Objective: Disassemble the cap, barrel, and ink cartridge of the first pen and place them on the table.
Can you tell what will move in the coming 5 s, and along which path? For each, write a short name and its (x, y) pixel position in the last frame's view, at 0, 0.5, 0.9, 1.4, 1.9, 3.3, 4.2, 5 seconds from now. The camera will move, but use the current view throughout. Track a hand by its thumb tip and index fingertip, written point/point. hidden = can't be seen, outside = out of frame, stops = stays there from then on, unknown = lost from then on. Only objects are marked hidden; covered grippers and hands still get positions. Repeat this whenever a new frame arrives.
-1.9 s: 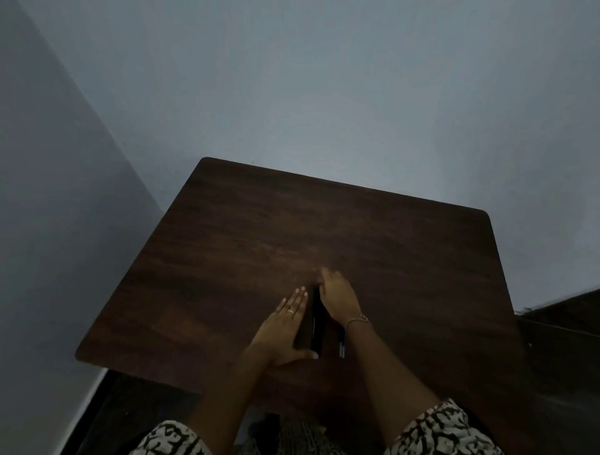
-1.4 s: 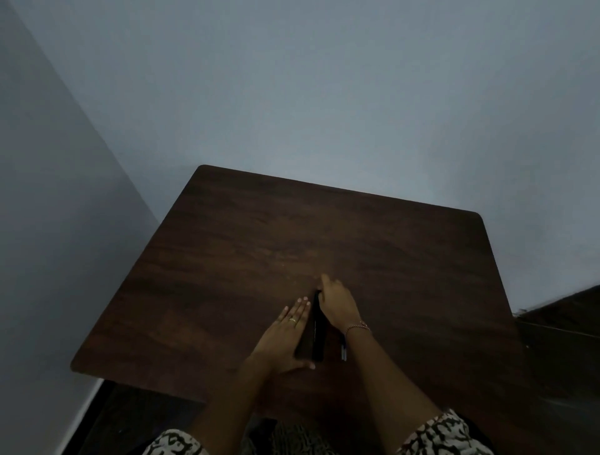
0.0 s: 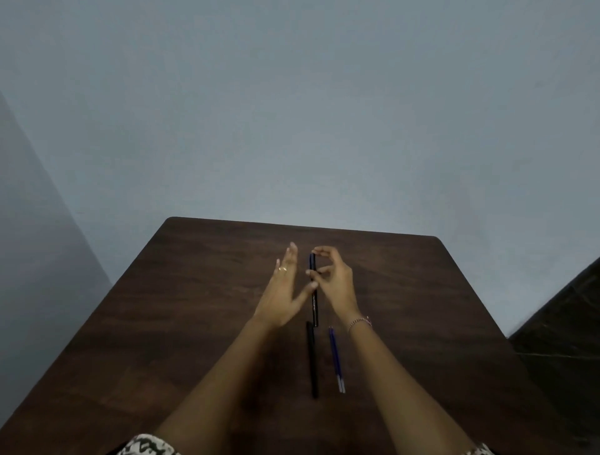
black pen barrel: (315, 299) (325, 299) (336, 307) (321, 309) hidden (329, 320) (322, 331) (329, 336)
black pen cap: (313, 263) (317, 259) (321, 276) (308, 282) (295, 280) (287, 328) (295, 332) (295, 332)
left hand: (318, 280)/(294, 242) (318, 249)/(316, 252) (320, 267)/(318, 269) (309, 273)/(318, 276) (299, 266)/(306, 274) (294, 312)/(287, 308) (316, 277)/(325, 271) (321, 280)/(317, 274)
right hand: (306, 273)/(314, 249) (315, 266)/(331, 242) (333, 282)/(324, 281) (318, 289)/(309, 279) (311, 290)/(307, 295) (322, 289)/(327, 279) (316, 298)/(313, 292) (322, 296)/(315, 293)

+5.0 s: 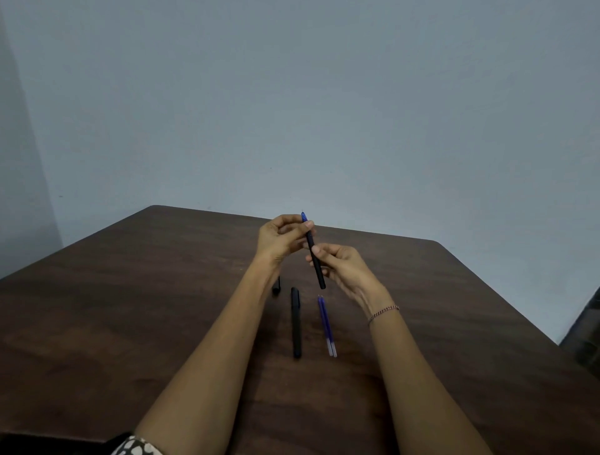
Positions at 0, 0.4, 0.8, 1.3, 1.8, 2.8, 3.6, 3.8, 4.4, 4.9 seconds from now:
black pen barrel: (318, 266) (314, 270) (316, 269) (314, 270) (315, 269) (314, 266) (314, 270) (313, 271) (308, 276) (312, 264)
blue and black pen tip section: (307, 225) (309, 227) (312, 225) (309, 227) (305, 230) (309, 225) (312, 225) (310, 225) (289, 212) (271, 231)
blue ink cartridge: hidden hidden hidden hidden hidden hidden hidden hidden (301, 239) (314, 230)
left hand: (311, 223)/(306, 219) (313, 225)/(311, 218) (311, 225)/(312, 216) (311, 227)/(313, 218) (311, 215)/(316, 216) (314, 226)/(315, 220) (318, 224)/(318, 223) (316, 229)/(314, 220) (297, 216)/(291, 210) (278, 228)/(269, 223)
right hand: (311, 246)/(304, 247) (305, 254)/(308, 249) (304, 251)/(306, 247) (300, 254)/(303, 252) (308, 249)/(307, 244) (309, 244)/(310, 239) (310, 246)/(312, 241) (308, 246)/(309, 242) (301, 254)/(301, 249) (308, 246)/(312, 236)

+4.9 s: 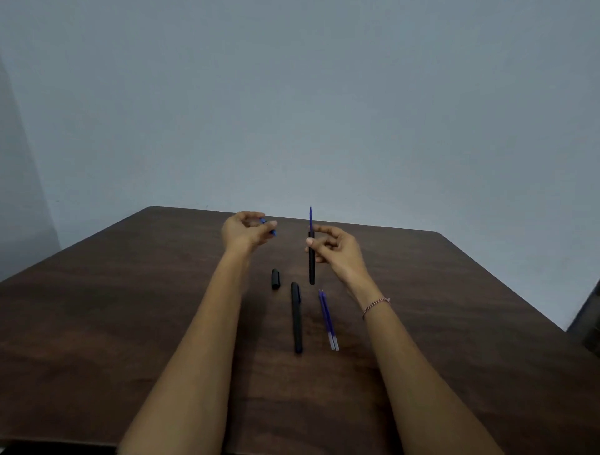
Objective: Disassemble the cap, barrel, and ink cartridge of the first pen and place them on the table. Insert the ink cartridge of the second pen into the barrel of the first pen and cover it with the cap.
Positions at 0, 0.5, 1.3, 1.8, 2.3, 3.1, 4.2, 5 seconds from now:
black pen barrel: (311, 258) (317, 247) (313, 260) (312, 264) (310, 269) (313, 265) (310, 258) (315, 251)
blue and black pen tip section: (268, 226) (254, 280) hidden hidden hidden hidden (249, 280) hidden
blue ink cartridge: (311, 223) (325, 212) (306, 227) (301, 231) (293, 233) (268, 217) (212, 304) (208, 304)
left hand: (275, 223)/(266, 218) (261, 274)/(248, 267) (304, 216)/(300, 224) (300, 224)/(297, 227) (287, 216)/(285, 216) (257, 204)/(254, 204) (223, 287)/(208, 279) (321, 251)/(316, 240)
right hand: (306, 239)/(310, 229) (317, 228)/(320, 221) (303, 242)/(308, 237) (301, 245)/(304, 241) (297, 249)/(300, 246) (304, 249)/(306, 247) (310, 241)/(313, 238) (317, 236)/(324, 233)

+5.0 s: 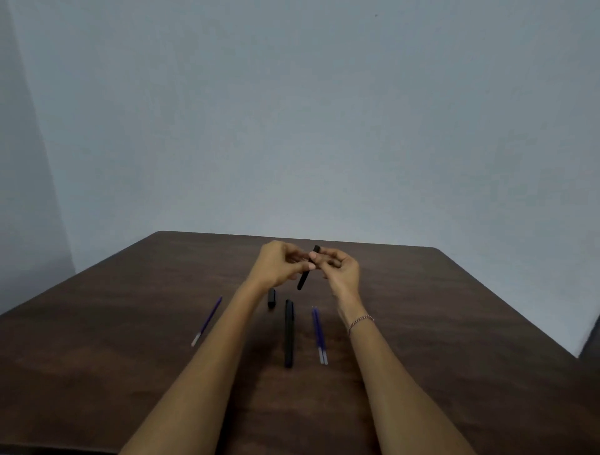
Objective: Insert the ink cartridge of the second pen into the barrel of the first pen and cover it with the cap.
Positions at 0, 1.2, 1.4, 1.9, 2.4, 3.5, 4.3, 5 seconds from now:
black pen barrel: (308, 267) (304, 272) (304, 272) (305, 271) (302, 273) (301, 275) (256, 248) (253, 246)
blue ink cartridge: (322, 336) (322, 336) (324, 333) (333, 332) (338, 311) (329, 244) (261, 224) (257, 222)
left hand: (314, 267)/(309, 257) (309, 274)/(304, 259) (309, 274)/(304, 259) (311, 273)/(304, 259) (309, 276)/(303, 261) (306, 279)/(305, 264) (261, 248)/(256, 239) (257, 245)/(253, 236)
right hand: (309, 254)/(316, 250) (321, 312)/(324, 310) (321, 310)/(329, 308) (327, 308)/(327, 300) (328, 282)/(330, 283) (351, 229)/(353, 217) (277, 267)/(273, 253) (248, 294)/(253, 301)

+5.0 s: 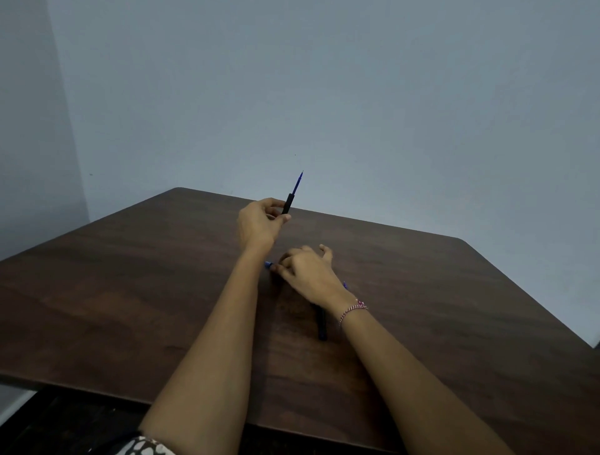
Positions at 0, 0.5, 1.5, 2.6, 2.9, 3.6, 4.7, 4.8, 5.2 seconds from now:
black pen barrel: (283, 215) (306, 235) (315, 250) (315, 248) (317, 250) (323, 250) (327, 252) stops
blue and black pen tip section: (272, 266) (356, 222) (370, 218) (345, 224) (348, 226) (351, 223) stops
blue ink cartridge: (295, 189) (325, 210) (342, 233) hidden hidden hidden hidden hidden hidden
left hand: (288, 214)/(285, 205) (312, 237)/(309, 224) (321, 254)/(323, 239) (323, 252)/(324, 236) (324, 253)/(328, 238) (330, 253)/(331, 237) (335, 255)/(336, 239) stops
right hand: (275, 263)/(278, 271) (349, 229)/(360, 216) (365, 219)/(378, 211) (357, 224)/(363, 208) (355, 227)/(358, 214) (355, 222)/(366, 209) (360, 224)/(366, 210) (357, 223)/(367, 211) (359, 221)/(357, 214)

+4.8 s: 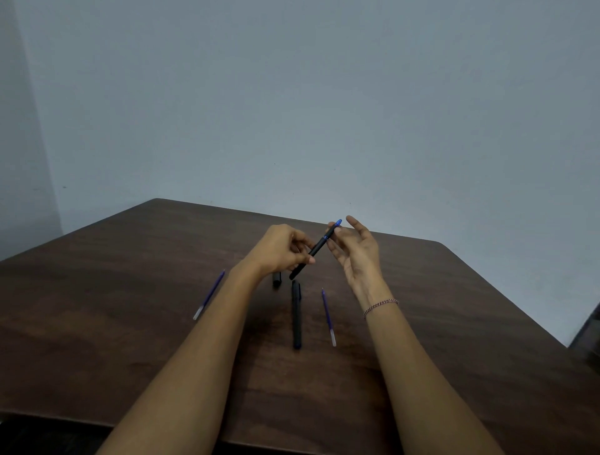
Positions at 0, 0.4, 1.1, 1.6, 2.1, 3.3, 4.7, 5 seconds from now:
black pen barrel: (306, 260) (306, 261) (307, 260) (308, 262) (309, 264) (311, 263) (281, 245) (278, 244)
blue and black pen tip section: (333, 229) (332, 232) (334, 230) (335, 233) (334, 236) (333, 233) (295, 212) (292, 211)
left hand: (314, 261)/(314, 246) (315, 261)/(315, 245) (316, 262)/(316, 247) (317, 263)/(317, 249) (318, 266)/(317, 250) (320, 264)/(319, 249) (286, 238)/(282, 230) (282, 236)/(278, 229)
right hand: (335, 229)/(345, 217) (337, 227)/(335, 221) (340, 224)/(333, 220) (337, 224)/(334, 223) (335, 224)/(334, 228) (338, 223)/(335, 222) (286, 257)/(286, 254) (271, 270)/(277, 266)

